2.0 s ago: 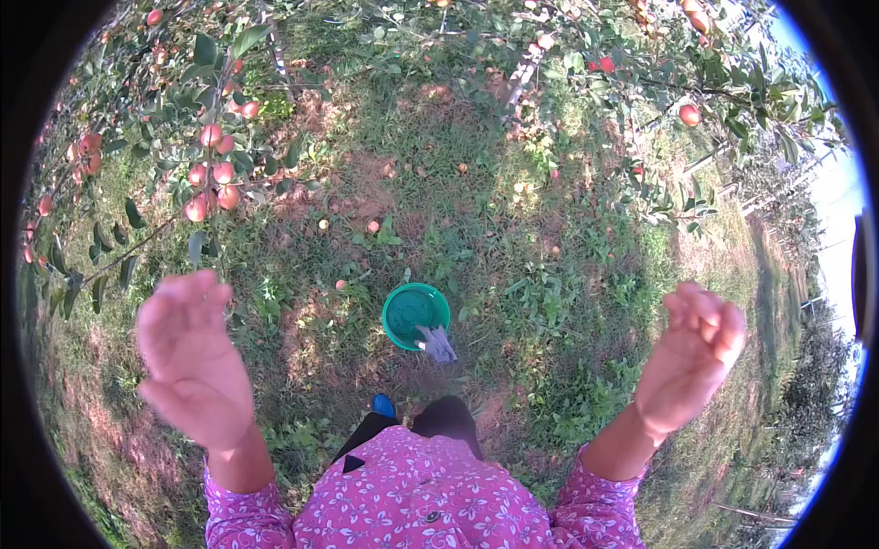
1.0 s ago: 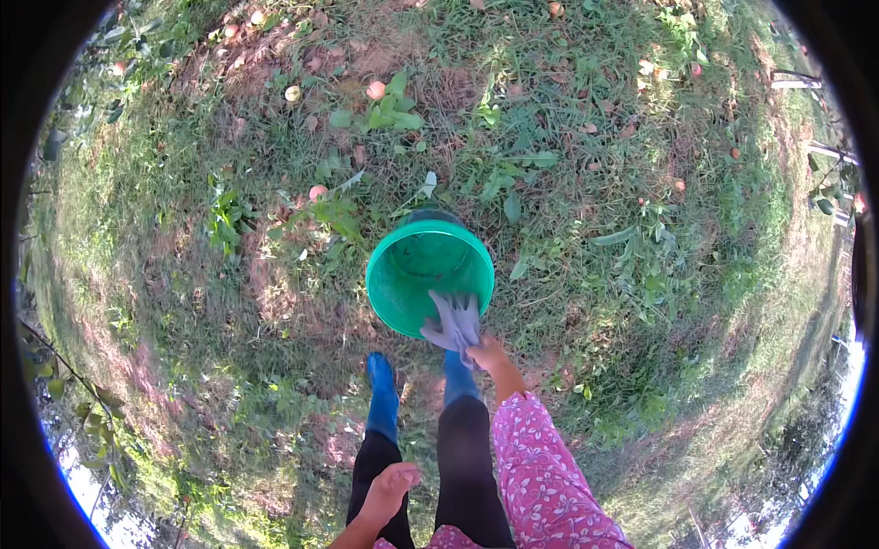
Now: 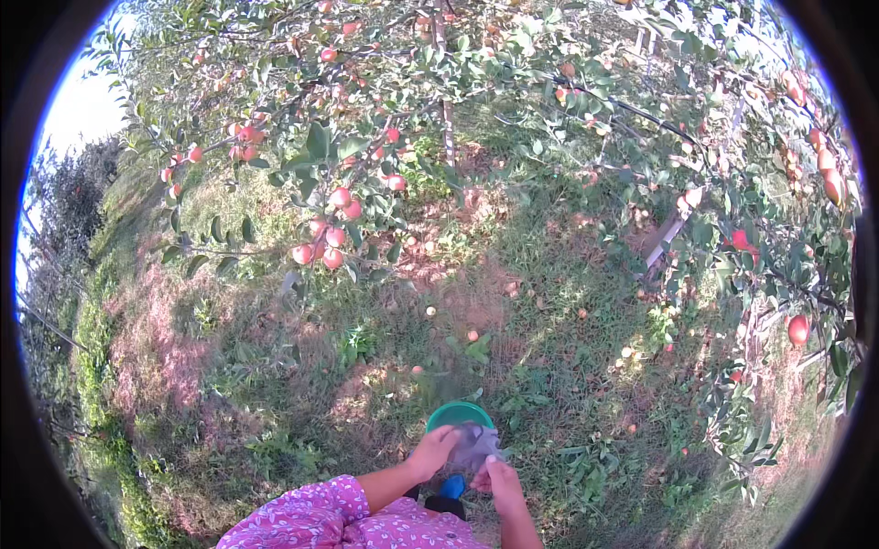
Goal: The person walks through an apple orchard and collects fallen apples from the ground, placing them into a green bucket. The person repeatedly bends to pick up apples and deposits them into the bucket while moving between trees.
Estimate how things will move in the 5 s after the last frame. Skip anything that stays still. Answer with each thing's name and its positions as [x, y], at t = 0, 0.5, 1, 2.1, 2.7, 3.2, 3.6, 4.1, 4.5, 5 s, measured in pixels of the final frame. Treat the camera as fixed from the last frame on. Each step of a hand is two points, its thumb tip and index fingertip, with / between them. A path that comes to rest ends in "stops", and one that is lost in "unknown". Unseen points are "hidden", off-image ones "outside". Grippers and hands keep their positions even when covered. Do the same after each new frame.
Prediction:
left hand: [459, 431]/[467, 438] [462, 427]/[458, 429] [452, 411]/[452, 415] [459, 424]/[449, 417] [462, 454]/[458, 457] [429, 401]/[443, 378] [434, 413]/[435, 389] [451, 393]/[453, 388] [482, 411]/[491, 393] [558, 398]/[564, 379]
right hand: [489, 458]/[480, 466] [494, 428]/[496, 421] [446, 419]/[450, 415] [439, 343]/[433, 339] [521, 347]/[489, 328] [450, 402]/[457, 414] [452, 406]/[450, 419] [465, 400]/[456, 412] [440, 421]/[448, 417] [459, 413]/[467, 406]

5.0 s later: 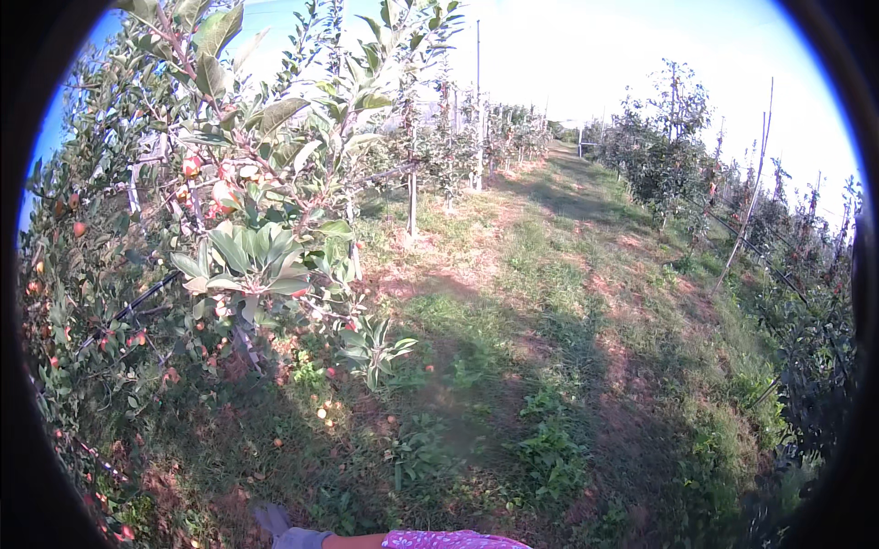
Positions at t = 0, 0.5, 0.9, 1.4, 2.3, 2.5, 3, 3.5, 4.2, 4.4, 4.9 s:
green plastic bucket: outside outside outside outside outside outside outside outside [335, 543] [303, 519] [280, 518]
left hand: [282, 503]/[274, 492] [269, 491]/[272, 485] [259, 485]/[268, 481] [260, 494]/[271, 491] [276, 522]/[297, 510] [304, 545]/[324, 536] outside outside outside outside outside
right hand: outside outside outside outside outside outside outside outside/[363, 545] [338, 523]/[334, 517] [304, 495]/[310, 492] [277, 493]/[281, 488]

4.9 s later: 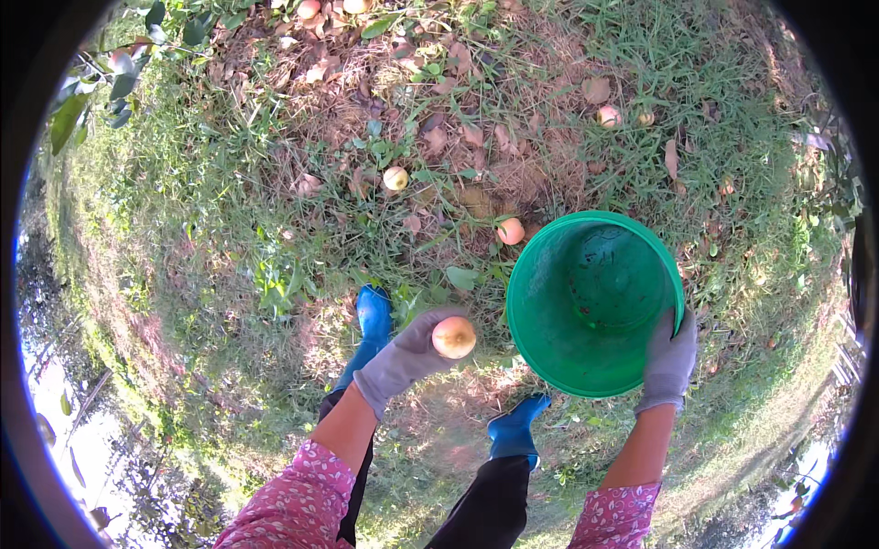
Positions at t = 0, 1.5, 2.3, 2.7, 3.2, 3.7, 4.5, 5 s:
green plastic bucket: [596, 303] [612, 301] [608, 298] [606, 297] [605, 293] [611, 292] [686, 229] [709, 110]
yellow-pink apple: [453, 336] hidden [583, 264] [585, 255] [584, 253] [620, 238] [677, 214] [672, 114]
orange-red apple: [511, 231] [501, 237] [461, 217] [422, 231] [394, 218] [552, 310] [656, 184] [621, 91]
pale yellow blushed apple: [396, 178] [396, 178] [396, 178] [396, 178] [384, 184] [535, 310] [536, 254] [406, 80]
left hand: [467, 360]/[467, 314] [513, 250]/[497, 218] [444, 221]/[478, 199] [384, 204]/[411, 191] [394, 179]/[385, 184] [549, 331]/[565, 275] [546, 171]/[538, 170] [354, 17]/[344, 21]
right hand: [670, 310]/[676, 304] [682, 318]/[689, 303] [676, 307]/[686, 299] [675, 304]/[687, 297] [675, 301]/[687, 292] [668, 311]/[683, 292] [748, 275]/[736, 273] [775, 184]/[771, 192]

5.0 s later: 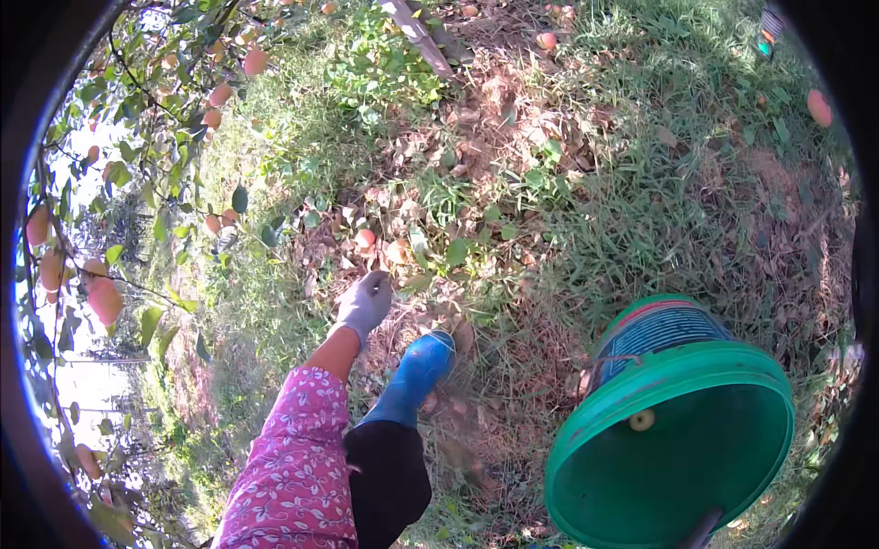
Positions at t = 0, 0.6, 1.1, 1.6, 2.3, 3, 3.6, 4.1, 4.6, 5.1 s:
green plastic bucket: [669, 432] [623, 290] [638, 307] [635, 319] [640, 309] [666, 331] [670, 330] [630, 288] [605, 245] [617, 263]
yellow-pink apple: [641, 420] [604, 305] [593, 310] [590, 310] [590, 317] hidden hidden [594, 300] [599, 304] [606, 313]
orange-red apple: [585, 408] [579, 296] hidden hidden [638, 301] [651, 321] [655, 311] [642, 278] [648, 282] [639, 295]
pale yellow blushed apple: [399, 373] [403, 260] [483, 188] [508, 156] [585, 17] [583, 13] [583, 13] [583, 13] [583, 13] hidden
peach-colored apple: [398, 251] hidden hidden [493, 171] [600, 18] [589, 22] [589, 22] [589, 22] hidden hidden
red and yellow apple: [365, 239] [365, 239] [365, 239] [365, 239] [365, 239] [365, 239] [382, 211] [553, 193] [615, 244] [635, 265]
left hand: [386, 285]/[383, 278] [408, 267]/[399, 241] [485, 182]/[482, 141] [481, 112]/[514, 124] [558, 6]/[578, 11] [336, 231]/[339, 234] [380, 217]/[387, 214] [515, 216]/[568, 164] [567, 165]/[585, 150] [581, 177]/[600, 154]
right hand: [703, 516]/[713, 507] [698, 303]/[695, 313] [709, 306]/[708, 316] [706, 313]/[705, 327] [703, 325]/[704, 334] [731, 324]/[727, 343] [733, 322]/[731, 342] [706, 290]/[708, 310] [686, 374]/[672, 374] [627, 407]/[631, 408]

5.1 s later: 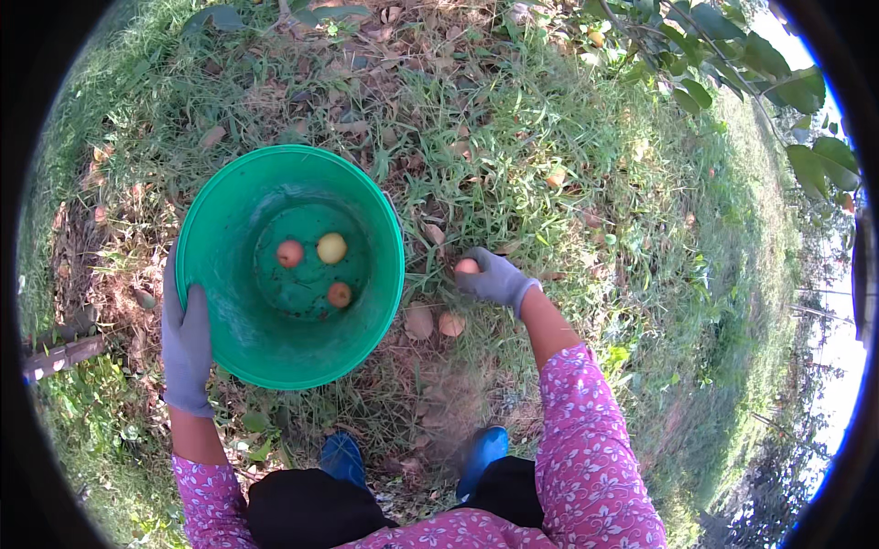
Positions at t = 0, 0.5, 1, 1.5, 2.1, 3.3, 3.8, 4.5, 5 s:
green plastic bucket: [290, 266] [294, 264] [323, 271] [378, 271] [409, 240] [362, 281] [364, 284] [359, 282] [357, 280]
yellow-pink apple: [339, 294] [343, 295] [336, 293] [325, 291] hidden [402, 293] [416, 296] [413, 291] [409, 290]
orange-red apple: [331, 248] [333, 267] [328, 264] [320, 259] hidden [396, 265] [407, 268] [405, 264] [402, 263]
red and yellow apple: [290, 254] [354, 244] hidden hidden hidden hidden hidden hidden hidden
small yellowish apple: [467, 268] [452, 277] [416, 300] hidden hidden hidden hidden hidden hidden
pink streaked apple: [450, 324] [457, 323] [379, 266] [359, 255] hidden [425, 227] [437, 230] [434, 227] [429, 227]
yellow-orange apple: [555, 177] [555, 177] [555, 177] [555, 177] hidden [540, 177] [510, 185] [552, 191] [589, 198]
left hand: [191, 285]/[180, 248] [194, 281]/[182, 238] [225, 280]/[214, 226] [252, 259]/[262, 188] [347, 257]/[351, 198] [296, 254]/[289, 210] [308, 257]/[299, 209] [304, 248]/[298, 201] [296, 249]/[293, 199]
right hand: [459, 275]/[464, 267] [456, 336]/[462, 309] [360, 313]/[381, 221] [620, 253]/[614, 255] [447, 181]/[448, 174] [529, 175]/[546, 177] [545, 185]/[549, 172] [561, 208]/[566, 175] [599, 190]/[575, 188]

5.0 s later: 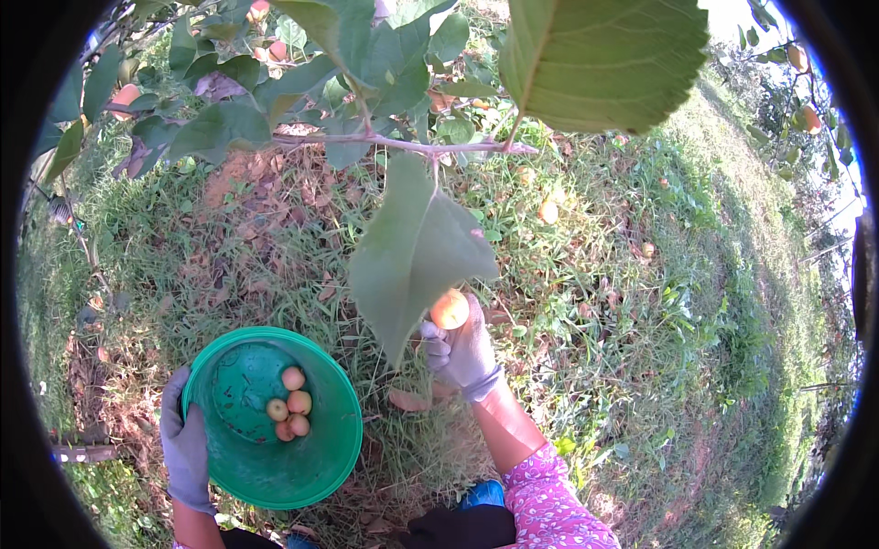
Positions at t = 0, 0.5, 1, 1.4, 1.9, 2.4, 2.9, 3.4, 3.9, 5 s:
green plastic bucket: [272, 417] [275, 417] [292, 417] [297, 407] [297, 407] [297, 407] [294, 411] [291, 386] [284, 378] [254, 420]
yellow-pink apple: [284, 430] [285, 431] [278, 428] hidden hidden hidden [260, 444] hidden hidden hidden
orange-red apple: [277, 409] [276, 411] [274, 408] [241, 418] [248, 419] [253, 419] [257, 420] hidden hidden [272, 409]
pink streaked apple: [293, 377] [292, 380] [292, 378] [256, 390] [260, 392] [263, 393] [265, 395] [274, 386] [276, 383] [289, 381]
yellow-orange apple: [449, 309] [451, 317] [459, 334] [351, 342] [259, 394] [234, 399] [150, 381] [169, 416] [89, 361] hidden
left hand: [194, 406]/[187, 373] [199, 407]/[190, 373] [217, 408]/[203, 370] [265, 414]/[245, 372] [281, 427]/[241, 359] [264, 426]/[239, 365] [165, 412]/[159, 344] [156, 413]/[171, 402] [88, 367]/[99, 354] [189, 432]/[172, 402]
right hand: [470, 291]/[432, 304] [473, 292]/[420, 313] [470, 304]/[418, 313] [373, 310]/[312, 335] [284, 382]/[266, 352] [244, 389]/[226, 368] [313, 369]/[313, 314] [309, 344]/[319, 302] [301, 333]/[312, 291] [502, 407]/[502, 374]

